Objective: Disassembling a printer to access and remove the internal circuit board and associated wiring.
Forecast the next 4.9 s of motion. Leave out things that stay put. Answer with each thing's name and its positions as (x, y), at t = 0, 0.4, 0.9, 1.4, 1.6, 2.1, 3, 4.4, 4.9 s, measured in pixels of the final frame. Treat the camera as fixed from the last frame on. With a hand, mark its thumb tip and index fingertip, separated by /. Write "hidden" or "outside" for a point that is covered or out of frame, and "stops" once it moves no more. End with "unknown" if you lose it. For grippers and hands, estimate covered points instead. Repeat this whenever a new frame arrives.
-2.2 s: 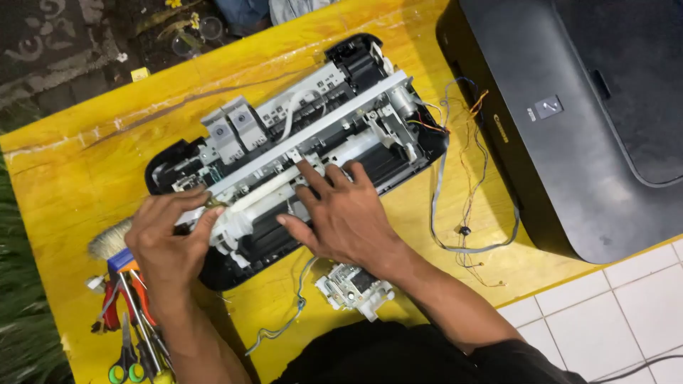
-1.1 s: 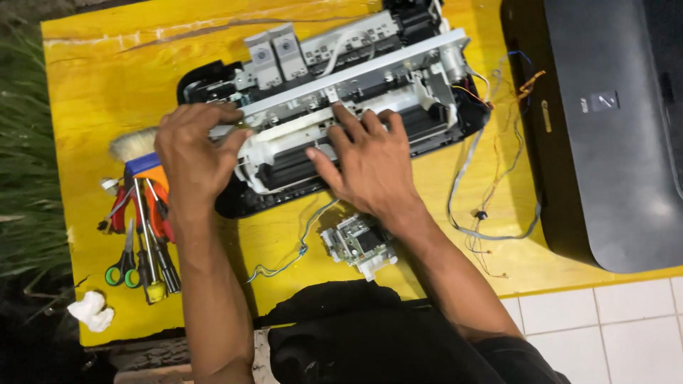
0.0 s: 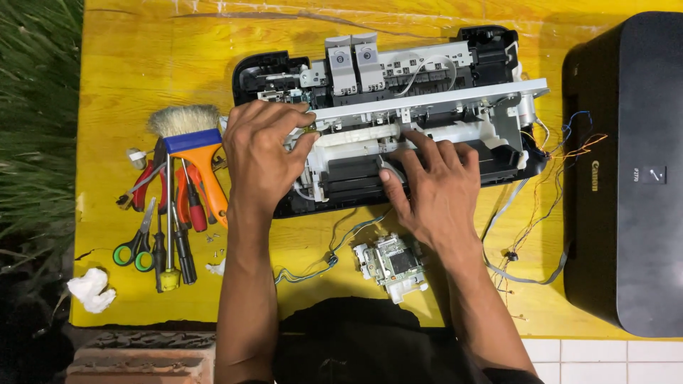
small yellow screwdriver: (309, 129) (308, 128) (308, 128) (308, 130) (308, 128) (309, 128) (308, 131) (348, 232) (319, 248)
left hand: (313, 132)/(314, 120) (313, 133)/(314, 121) (315, 133)/(314, 121) (314, 133)/(315, 121) (314, 133)/(313, 121) (312, 133)/(312, 121) (313, 133)/(312, 122) (342, 265)/(348, 268) (316, 227)/(325, 218)
right hand: (382, 167)/(396, 158) (380, 171)/(396, 154) (379, 171)/(401, 153) (380, 171)/(398, 155) (378, 171)/(397, 156) (378, 171)/(396, 154) (381, 172)/(396, 161) (346, 239)/(347, 250) (326, 262)/(334, 261)

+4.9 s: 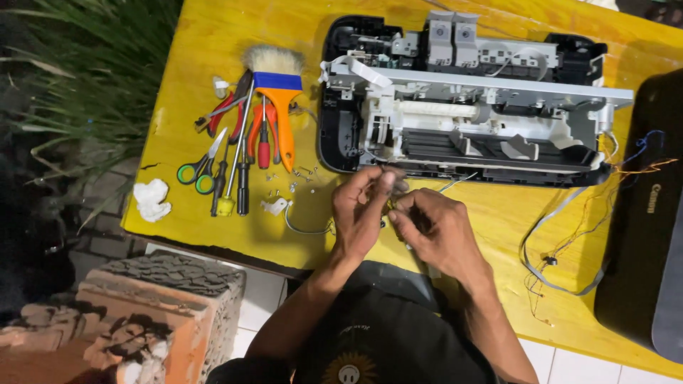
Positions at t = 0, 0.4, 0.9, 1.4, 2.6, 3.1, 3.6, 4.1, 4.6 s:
small yellow screwdriver: (390, 198) (366, 195) (280, 179) hidden hidden hidden hidden hidden hidden
left hand: (394, 176)/(401, 172) (360, 185)/(368, 177) (291, 170)/(287, 158) (230, 176)/(223, 148) (212, 172)/(207, 160) (211, 171)/(201, 156) (216, 180)/(204, 165) (214, 201)/(201, 171) (215, 193)/(211, 172)
right hand: (393, 212)/(399, 214) (365, 216)/(373, 212) (316, 214)/(320, 206) (319, 234)/(316, 216) (249, 181)/(221, 158) (253, 191)/(226, 163) (255, 233)/(245, 224) (260, 225)/(230, 203) (262, 226)/(234, 208)

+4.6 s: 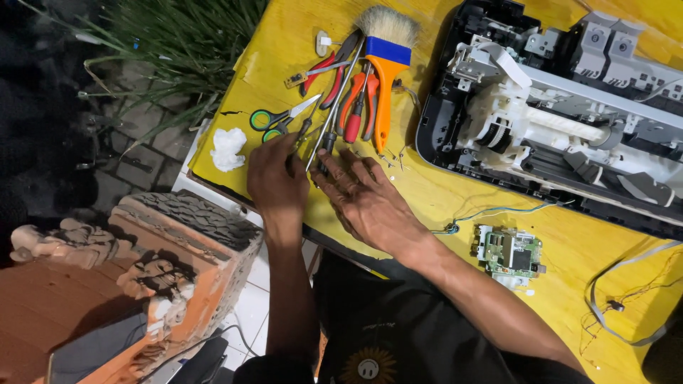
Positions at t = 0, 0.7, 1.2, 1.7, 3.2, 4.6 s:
left hand: (293, 158)/(295, 135) (295, 154)/(282, 140) (285, 134)/(283, 125) (285, 140)/(284, 137) (316, 129)/(320, 114) (382, 147)/(386, 135)
right hand: (341, 205)/(316, 180) (338, 205)/(318, 178) (332, 199)/(318, 173) (344, 203)/(324, 177) (346, 205)/(323, 176) (362, 226)/(364, 214)

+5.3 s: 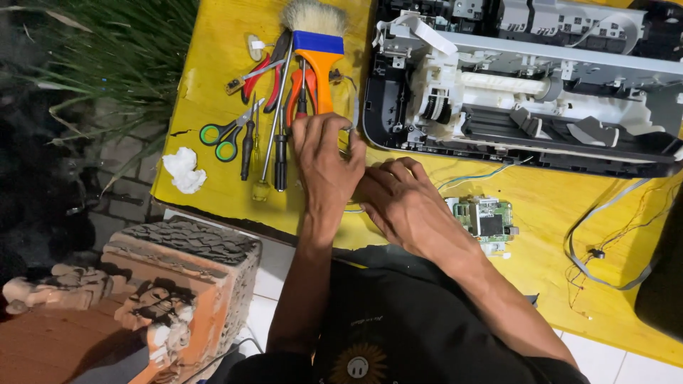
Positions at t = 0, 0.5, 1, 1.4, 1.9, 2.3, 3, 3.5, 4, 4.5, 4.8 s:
blue-green wire harness with ferrite ring: (448, 182) (448, 182) (448, 182) (448, 182) (448, 182) (448, 182) (362, 214) (375, 218) stops
left hand: (352, 134)/(350, 129) (342, 135)/(347, 131) (343, 124)/(347, 119) (331, 134)/(332, 124) (314, 170)/(316, 157) (332, 199)/(329, 182) (328, 208)/(330, 191) (330, 166)/(328, 154) (333, 162)/(334, 157) (331, 166)/(329, 156) (326, 173)/(322, 158)
right hand: (360, 204)/(365, 194) (369, 203)/(375, 187) (346, 203)/(344, 161) (379, 190)/(365, 159) (368, 191)/(354, 156) (358, 194)/(360, 186) (364, 218)/(377, 220) (356, 185)/(359, 182) (359, 181)/(360, 177) (358, 186)/(352, 173) (356, 183)/(352, 172)

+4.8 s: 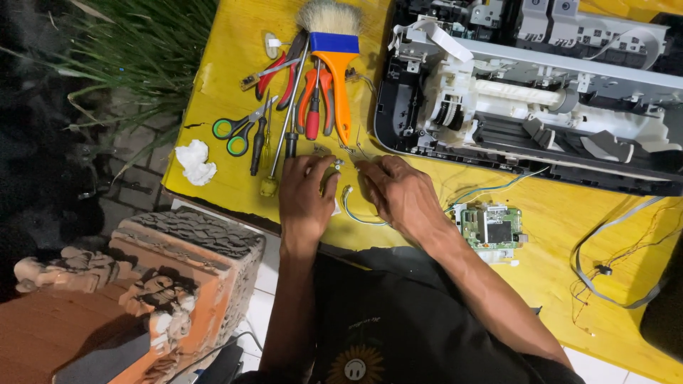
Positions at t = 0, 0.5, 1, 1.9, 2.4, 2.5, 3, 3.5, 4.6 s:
blue-green wire harness with ferrite ring: (378, 223) (378, 223) (378, 223) (378, 223) (378, 223) (397, 208) (388, 199) (338, 210) (337, 211)
left hand: (336, 173)/(333, 158) (318, 170)/(316, 158) (324, 169)/(316, 156) (419, 216)/(421, 192) (464, 231)/(453, 204) (468, 234)/(454, 207) (450, 218)/(459, 200) (523, 181)/(536, 172) (497, 181)/(498, 180)
right hand: (365, 184)/(362, 173) (365, 185)/(363, 171) (364, 180)/(361, 168) (446, 219)/(449, 227) (547, 196)/(536, 190) (535, 191)/(523, 188) (492, 187)/(491, 187) (503, 182)/(498, 188) (525, 176)/(529, 169)

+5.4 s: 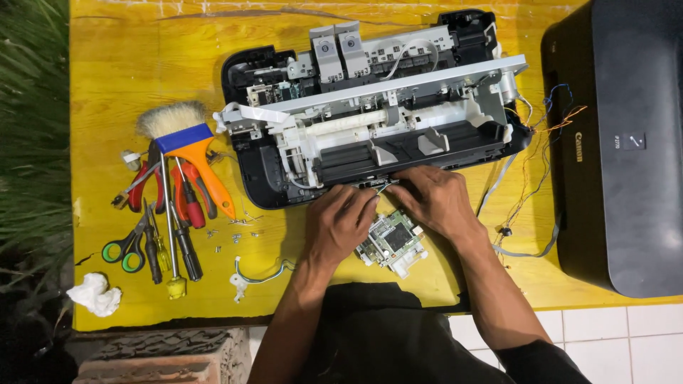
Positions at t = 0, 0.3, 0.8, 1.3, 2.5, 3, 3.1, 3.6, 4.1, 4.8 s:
left hand: (375, 200)/(373, 196) (374, 198)/(371, 195) (372, 198)/(364, 203) (377, 203)/(380, 203) (375, 206)/(377, 206) (382, 207)/(378, 207) (380, 208)/(375, 202) (370, 198)/(374, 191) (369, 198)/(374, 184) (370, 194)/(376, 181)
right hand: (389, 187)/(394, 178) (391, 187)/(394, 179) (400, 186)/(397, 181) (404, 193)/(409, 189) (393, 189)/(404, 185) (398, 191)/(410, 189) (396, 191)/(409, 186) (394, 189)/(400, 182) stops

